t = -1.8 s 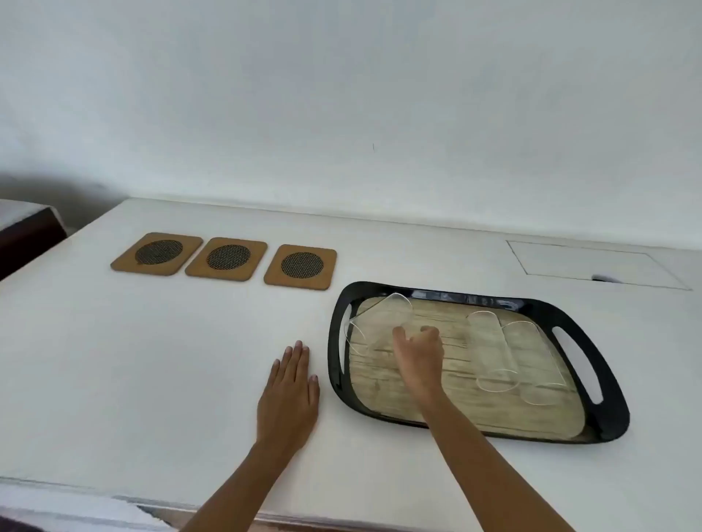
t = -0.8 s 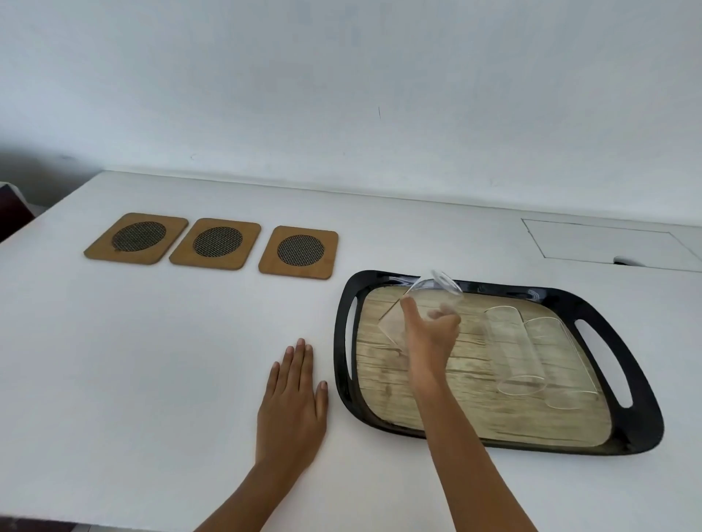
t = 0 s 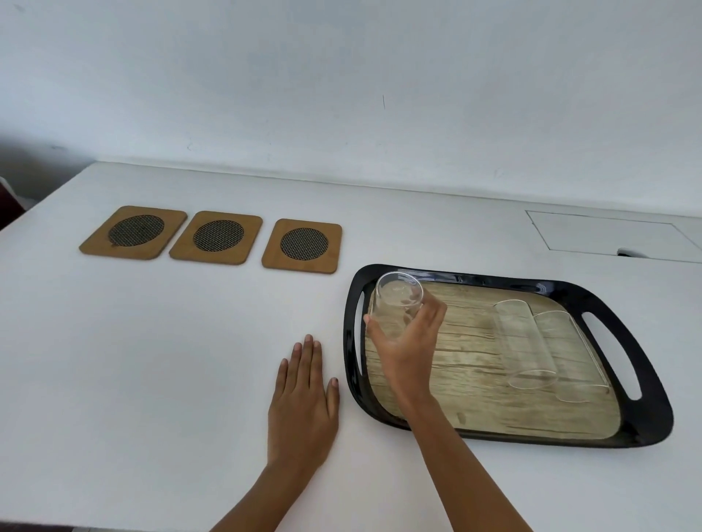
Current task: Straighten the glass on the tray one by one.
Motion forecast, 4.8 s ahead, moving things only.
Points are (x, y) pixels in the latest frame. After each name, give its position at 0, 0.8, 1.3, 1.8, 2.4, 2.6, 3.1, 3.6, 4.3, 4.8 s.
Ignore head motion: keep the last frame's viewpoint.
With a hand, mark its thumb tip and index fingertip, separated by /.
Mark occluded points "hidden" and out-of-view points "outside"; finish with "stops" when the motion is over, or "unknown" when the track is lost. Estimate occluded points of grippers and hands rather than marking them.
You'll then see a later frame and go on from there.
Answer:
clear drinking glass: (524, 343) (524, 343) (524, 343) (519, 340) (533, 325) (528, 327) (496, 319) (479, 318) stops
clear drinking glass: (570, 355) (570, 355) (570, 355) (570, 355) (570, 355) (570, 355) (570, 355) (570, 355) (570, 355) (545, 351)
right hand: (367, 314)/(410, 291) (393, 314)/(433, 293) (508, 348)/(551, 332) (495, 361)/(547, 349) (569, 339)/(535, 345) (549, 332)/(501, 328) (447, 335)/(497, 318) (435, 335)/(482, 321) (467, 359)/(507, 325) (521, 381)/(575, 368)

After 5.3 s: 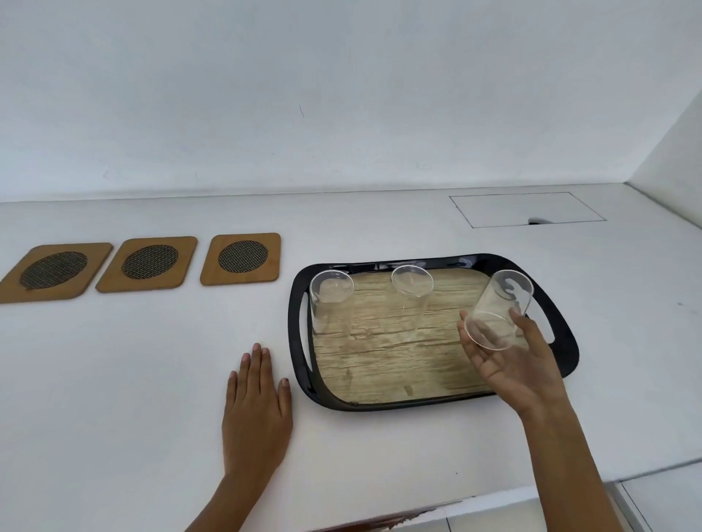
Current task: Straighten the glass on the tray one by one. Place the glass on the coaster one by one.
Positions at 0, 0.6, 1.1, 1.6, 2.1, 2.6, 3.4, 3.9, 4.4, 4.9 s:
clear drinking glass: (331, 302) (331, 302) (331, 302) (331, 302) (331, 302) (333, 304) (317, 270) (243, 223) (238, 226) (237, 225)
clear drinking glass: (499, 310) (485, 299) (480, 298) (482, 296) (478, 292) stops
left hand: (282, 383)/(263, 354) (283, 383)/(263, 353) (283, 382)/(263, 351) (283, 382)/(261, 350) (280, 387)/(262, 350) (185, 356)/(181, 327) (179, 335)/(174, 312) (183, 337)/(173, 308) stops
right hand: (504, 311)/(476, 318) (446, 318)/(486, 298) (445, 318)/(485, 300) (446, 316)/(497, 297) (394, 336)/(425, 312) (305, 315)/(354, 293) (283, 274)/(327, 257) (217, 231)/(251, 212) (214, 237)/(245, 218) (215, 237)/(244, 217)

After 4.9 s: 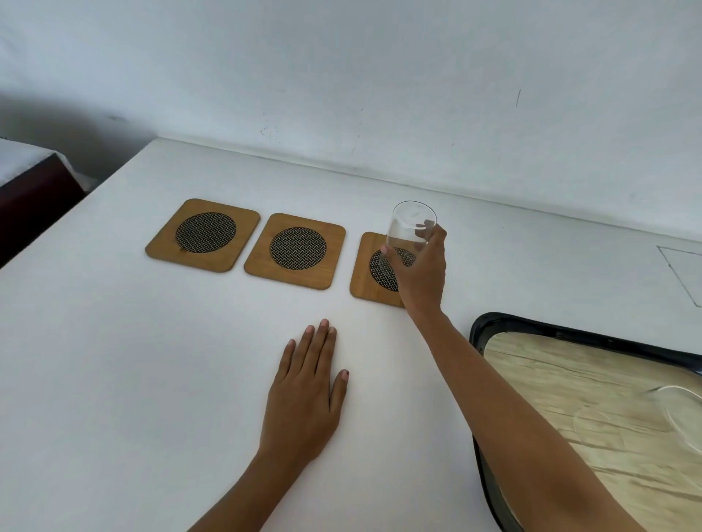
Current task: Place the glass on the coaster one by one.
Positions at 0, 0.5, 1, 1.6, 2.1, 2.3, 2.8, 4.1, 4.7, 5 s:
clear drinking glass: (658, 424) (658, 424) (658, 424) (658, 427) (658, 426) (640, 415) (418, 297) (295, 217) stops
left hand: (340, 371)/(329, 326) (341, 372)/(328, 327) (346, 381)/(331, 330) (349, 388)/(330, 333) (348, 390)/(327, 335) (347, 391)/(328, 334) (281, 340)/(268, 299) (266, 333)/(253, 294) (263, 334)/(251, 295) (293, 330)/(280, 297)
right hand: (383, 246)/(419, 228) (401, 257)/(449, 236) (605, 397)/(650, 398) (603, 426)/outside (599, 423)/(683, 430) (574, 411)/(655, 419) (371, 311)/(436, 292) (269, 232)/(311, 207) (325, 272)/(358, 248) (419, 324)/(454, 301)

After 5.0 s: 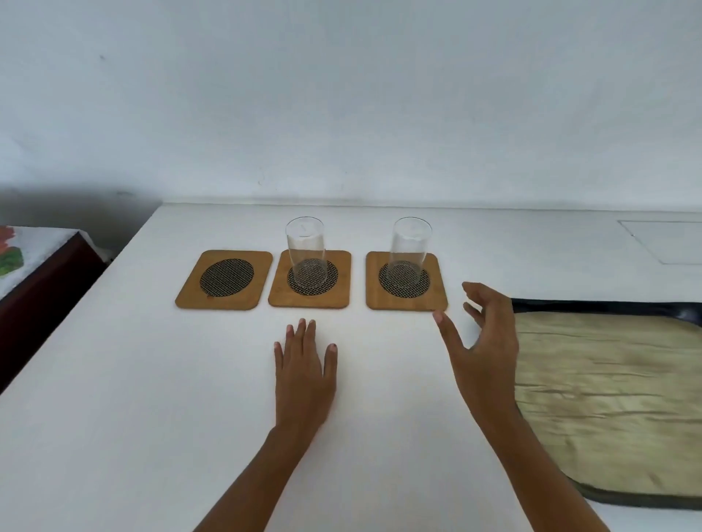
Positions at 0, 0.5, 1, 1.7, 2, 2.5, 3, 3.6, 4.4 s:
clear drinking glass: outside outside outside outside outside (521, 340) (297, 319) (212, 254) (208, 249)
left hand: (328, 344)/(310, 318) (472, 395)/(455, 356) (483, 405)/(456, 362) (485, 406)/(457, 360) (482, 409)/(455, 361) (396, 414)/(371, 369) (199, 393)/(173, 362) (179, 385)/(159, 352) (181, 383)/(160, 350)
right hand: (439, 312)/(464, 287) (687, 393)/outside outside (695, 385)/outside (671, 383)/outside (479, 366)/(522, 332) (273, 356)/(312, 318) (192, 279)/(227, 251) (190, 273)/(223, 241)

